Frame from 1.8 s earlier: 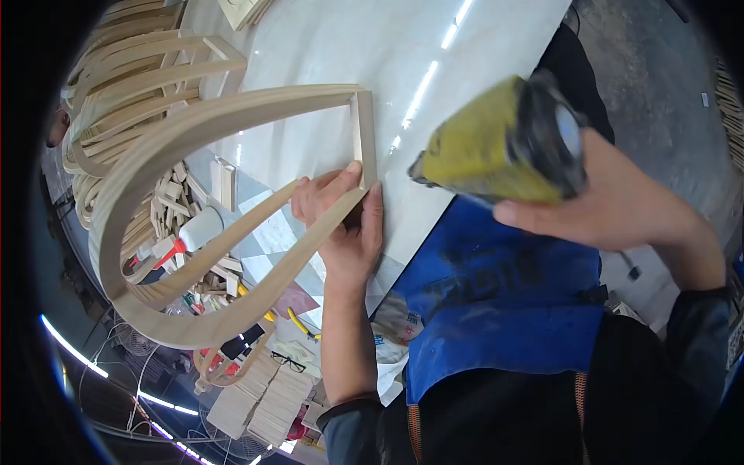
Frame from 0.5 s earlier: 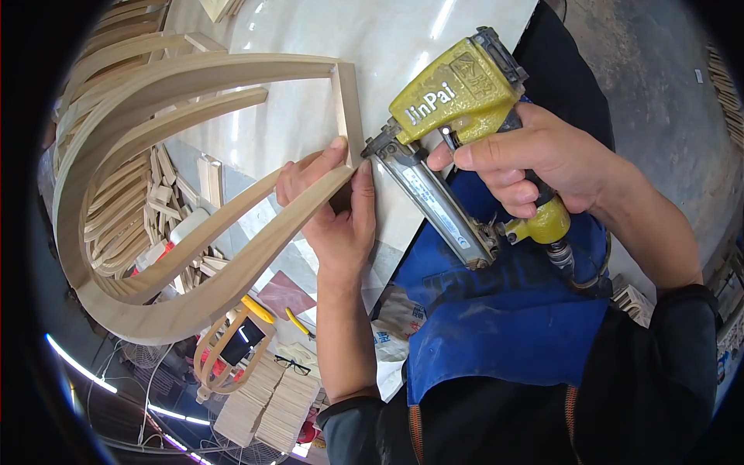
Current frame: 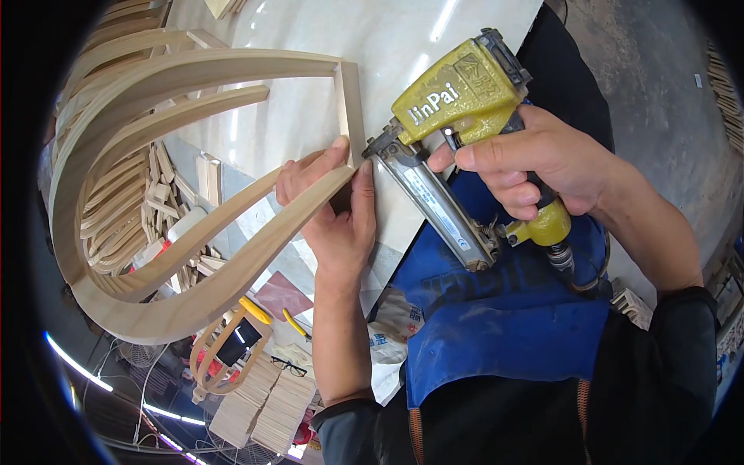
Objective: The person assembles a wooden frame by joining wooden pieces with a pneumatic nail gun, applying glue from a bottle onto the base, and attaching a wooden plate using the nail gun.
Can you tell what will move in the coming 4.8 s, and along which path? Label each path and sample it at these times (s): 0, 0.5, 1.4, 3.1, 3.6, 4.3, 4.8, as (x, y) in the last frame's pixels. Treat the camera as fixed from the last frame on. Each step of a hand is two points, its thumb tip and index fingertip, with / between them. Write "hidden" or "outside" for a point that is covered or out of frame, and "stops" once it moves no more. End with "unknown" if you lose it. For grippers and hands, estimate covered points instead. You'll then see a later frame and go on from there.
yellow pneumatic nail gun: (467, 145) (472, 143) (479, 136) (473, 83) (481, 74) (484, 87) (478, 81)
arched wooden frame: (186, 192) (186, 194) (188, 194) (195, 159) (191, 167) (192, 169) (195, 158)
short wooden slat: (350, 113) (351, 112) (352, 112) (359, 95) stops
left hand: (368, 167)/(347, 141) (367, 168)/(348, 143) (364, 171)/(343, 143) (353, 82)/(342, 45) (349, 82)/(340, 46) (350, 79)/(343, 46) (351, 76)/(344, 47)
right hand: (460, 157)/(439, 168) (465, 152)/(448, 167) (473, 149)/(459, 167) (481, 65)/(449, 43) (491, 51)/(463, 28) (491, 66)/(463, 47) (484, 62)/(461, 47)

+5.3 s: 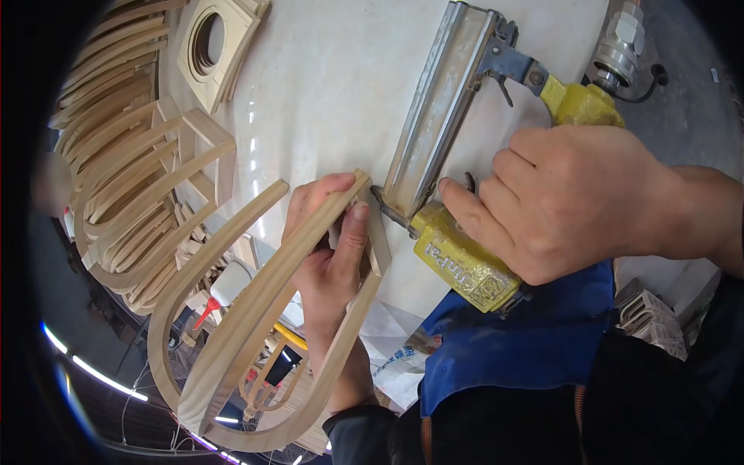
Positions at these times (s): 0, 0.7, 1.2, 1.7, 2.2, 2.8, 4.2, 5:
yellow pneumatic nail gun: (482, 198) (485, 194) (484, 195) (446, 77) (390, 61) stops
arched wooden frame: (256, 312) (257, 314) (257, 314) (259, 319) (257, 308) (237, 220) (227, 231) (235, 267)
short wooden slat: (375, 229) (373, 235) (375, 235) (366, 238) (326, 320) (302, 277) (262, 218) (270, 227)
short wooden slat: hidden hidden hidden hidden (234, 281) (241, 264) (365, 297) (340, 255)
left hand: (366, 208)/(353, 177) (366, 206)/(353, 177) (366, 207)/(352, 176) (350, 235)/(332, 189) (298, 317)/(280, 307) (256, 265)/(248, 257) (365, 251)/(333, 238) (373, 251)/(353, 236)
right hand: (492, 184)/(474, 176) (489, 175)/(487, 164) (493, 175)/(484, 163) (507, 96)/(457, 57) (343, 283)/(278, 255) (350, 277)/(336, 262) (401, 251)/(374, 245) (369, 227)/(355, 225)

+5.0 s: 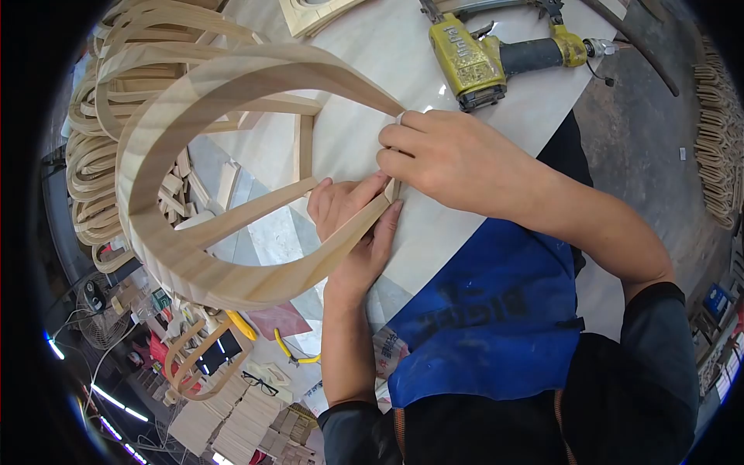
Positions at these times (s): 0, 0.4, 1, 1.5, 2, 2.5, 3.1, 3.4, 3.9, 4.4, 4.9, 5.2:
yellow pneumatic nail gun: (488, 49) (488, 49) (488, 49) (485, 59) (576, 117) (495, 199) (491, 204) (490, 205) (520, 184) (554, 159) (526, 153) (515, 145)
arched wooden frame: (244, 174) (239, 175) (236, 174) (241, 185) (244, 183) (242, 173) (245, 174) (244, 173) (245, 173) (250, 173) (258, 176) (264, 172)
short wooden slat: (303, 146) (303, 147) (303, 146) (309, 145) (310, 146) (316, 149) (315, 149) (314, 149) (313, 148) (313, 147) (323, 120) (329, 104)
short wooden slat: (394, 169) (391, 164) (392, 161) (400, 153) (401, 156) (403, 158) (402, 157) (402, 159) (402, 156) (407, 158) (417, 135) (418, 129)
left hand: (393, 203)/(387, 175) (393, 203)/(389, 177) (393, 205)/(388, 178) (397, 204)/(390, 177) (394, 207)/(388, 179) (395, 206)/(393, 176) (394, 204)/(392, 177) (394, 204)/(392, 176) (394, 206)/(391, 177) (380, 222)/(372, 182) (393, 128)/(378, 81) (396, 129)/(395, 96)
right hand: (409, 169)/(400, 160) (405, 173)/(397, 162) (407, 177)/(393, 165) (507, 69)/(495, 32) (573, 163)/(554, 118) (487, 206)/(467, 215) (481, 209)/(463, 220) (479, 210)/(464, 222) unknown

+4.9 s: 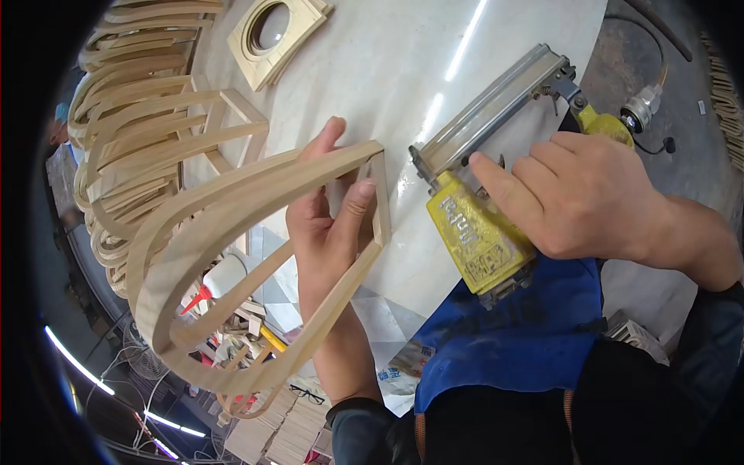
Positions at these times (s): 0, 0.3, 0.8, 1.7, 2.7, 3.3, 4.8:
yellow pneumatic nail gun: (506, 192) (497, 181) (490, 173) (484, 169) stops
arched wooden frame: (250, 262) (255, 255) (260, 242) (258, 247) (263, 247) (263, 246) (253, 247)
left hand: (364, 181)/(338, 134) (372, 176)/(363, 141) (372, 167)/(368, 144) stops
right hand: (514, 174)/(495, 149) (499, 171)/(480, 150) (495, 161)/(476, 148) (488, 157)/(472, 148) (491, 155)/(477, 146) stops

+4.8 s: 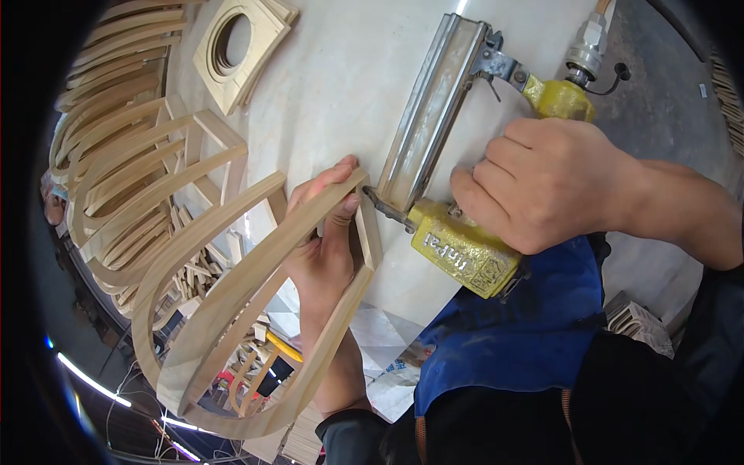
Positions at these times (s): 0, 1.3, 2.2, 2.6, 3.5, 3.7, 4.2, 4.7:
yellow pneumatic nail gun: (479, 186) (442, 52) stops
short wooden slat: (277, 206) (271, 261) (271, 288) (271, 288) (271, 288) hidden hidden hidden
short wooden slat: (369, 227) (365, 276) (328, 299) (328, 299) (328, 299) hidden hidden hidden
short wooden slat: hidden (236, 246) (391, 385) (420, 411) outside outside outside (685, 375)
left hand: (356, 194)/(350, 170) (243, 266)/(225, 254) (395, 381)/(368, 399) (422, 409)/(376, 418) outside (470, 464)/outside (482, 412)/(482, 438) (122, 219)/(170, 103)
right hand: (482, 174)/(470, 164) (358, 287)/(344, 273) (414, 397)/(382, 386) (437, 414)/(404, 395) outside outside outside (654, 407)/(677, 355)

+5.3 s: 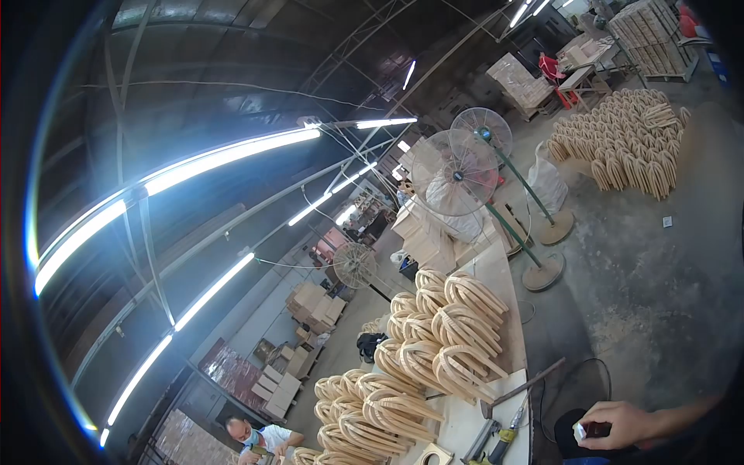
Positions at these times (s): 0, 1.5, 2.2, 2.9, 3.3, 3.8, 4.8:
short wooden slat: (580, 432) (531, 459) outside outside stops
left hand: (412, 458)/(418, 449) outside outside outside stops
right hand: (583, 442)/(579, 428) (538, 463)/(524, 451) outside outside stops

